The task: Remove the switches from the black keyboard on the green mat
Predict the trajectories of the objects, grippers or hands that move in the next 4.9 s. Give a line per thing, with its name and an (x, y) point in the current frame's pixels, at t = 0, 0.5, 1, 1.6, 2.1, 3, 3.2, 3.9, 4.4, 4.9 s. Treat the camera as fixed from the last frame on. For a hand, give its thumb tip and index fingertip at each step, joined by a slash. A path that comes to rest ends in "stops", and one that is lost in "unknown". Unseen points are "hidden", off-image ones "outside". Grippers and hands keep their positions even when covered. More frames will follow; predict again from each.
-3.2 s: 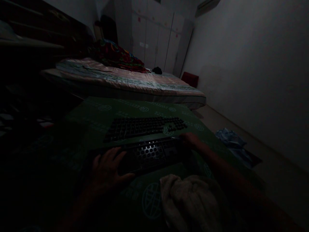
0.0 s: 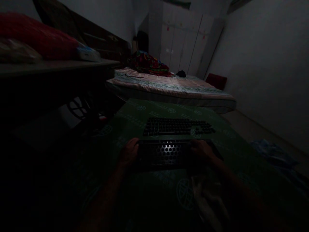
small dark cloth: (195, 155) (192, 156) (191, 156) (167, 154) (148, 153) (140, 154) (140, 151) (170, 150) (144, 150) (143, 148)
left hand: (137, 144)/(140, 141) (136, 146)/(140, 141) (135, 146)/(140, 140) (134, 147)/(139, 140) (133, 148)/(137, 142) (130, 150)/(136, 148) (131, 149)/(136, 147) (133, 148)/(138, 142) (134, 146)/(138, 142) (134, 144)/(138, 140)
right hand: (192, 149)/(188, 146) (190, 150)/(185, 147) (190, 151)/(186, 147) (166, 152)/(162, 149) (151, 152)/(147, 151) (140, 151)/(138, 152) (140, 151)/(137, 150) (168, 148)/(166, 148) (143, 144)/(141, 143) (146, 143)/(145, 143)

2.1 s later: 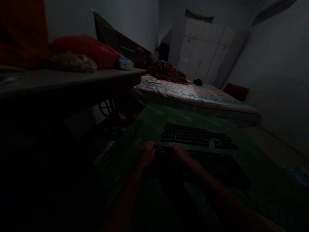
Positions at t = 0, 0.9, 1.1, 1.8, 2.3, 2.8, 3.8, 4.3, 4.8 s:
black keyboard base: (196, 166) (194, 165) (194, 164) (192, 164) (194, 164) (193, 161) (188, 161) stops
small dark cloth: (167, 157) (159, 156) (160, 154) (189, 158) (163, 153) (163, 151) (204, 161) (210, 162) (208, 163)
right hand: (170, 156)/(166, 155) (160, 154)/(157, 154) (160, 154)/(157, 152) (187, 155)/(184, 155) (163, 147)/(161, 146) (166, 146)/(164, 146) (205, 156)/(201, 153) (209, 156)/(206, 154) (208, 156)/(206, 155)

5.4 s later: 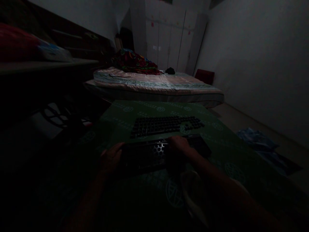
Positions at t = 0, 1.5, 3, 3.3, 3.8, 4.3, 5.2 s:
small dark cloth: (172, 150) (174, 155) (171, 151) (167, 154) (177, 149) (175, 147) (163, 148)
right hand: (171, 146)/(168, 145) (175, 154)/(173, 153) (172, 149)/(169, 147) (169, 154)/(165, 154) (176, 148)/(173, 147) (172, 146)/(170, 147) (161, 147)/(159, 145)

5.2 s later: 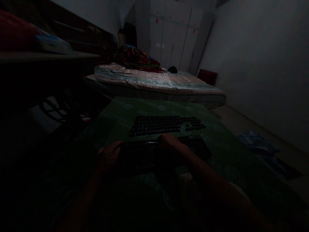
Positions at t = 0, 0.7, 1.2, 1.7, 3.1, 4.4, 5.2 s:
small dark cloth: (162, 148) (181, 144) (182, 145) hidden (178, 146) (163, 150) (161, 149)
right hand: (160, 147)/(158, 145) (181, 141)/(180, 143) (180, 143)/(180, 144) unknown

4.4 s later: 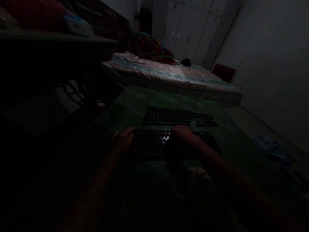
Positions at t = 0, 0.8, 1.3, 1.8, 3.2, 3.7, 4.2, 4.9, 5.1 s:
black keyboard base: (171, 145) (172, 144) (173, 145) (173, 146) (173, 144) (169, 145) (179, 143) (180, 140) (175, 141)
small dark cloth: (172, 140) (171, 139) (165, 139) (159, 139) (139, 137) (187, 133) (194, 133) (179, 140) (181, 140)
left hand: (133, 133)/(136, 129) (134, 134)/(137, 129) (134, 134)/(138, 129) (134, 134)/(138, 130) (132, 134)/(133, 127) (133, 134)/(133, 127) (149, 131)/(147, 125) (180, 137)/(185, 132) (185, 138)/(186, 134)

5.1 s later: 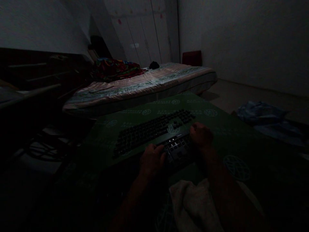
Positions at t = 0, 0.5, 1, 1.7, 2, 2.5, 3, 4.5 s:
small dark cloth: (159, 159) (163, 156) (165, 153) (166, 156) (167, 161) (164, 156) (167, 161) (166, 156)
left hand: (163, 154)/(164, 148) (164, 152)/(165, 147) (167, 152)/(167, 145) (164, 155)/(169, 155) (168, 162)/(171, 164) (164, 153)/(168, 153) (167, 162)/(171, 164) (165, 154)/(169, 153)
right hand: (193, 128)/(192, 128) (191, 132)/(192, 134) (191, 133)/(191, 133) (194, 134)/(192, 133) stops

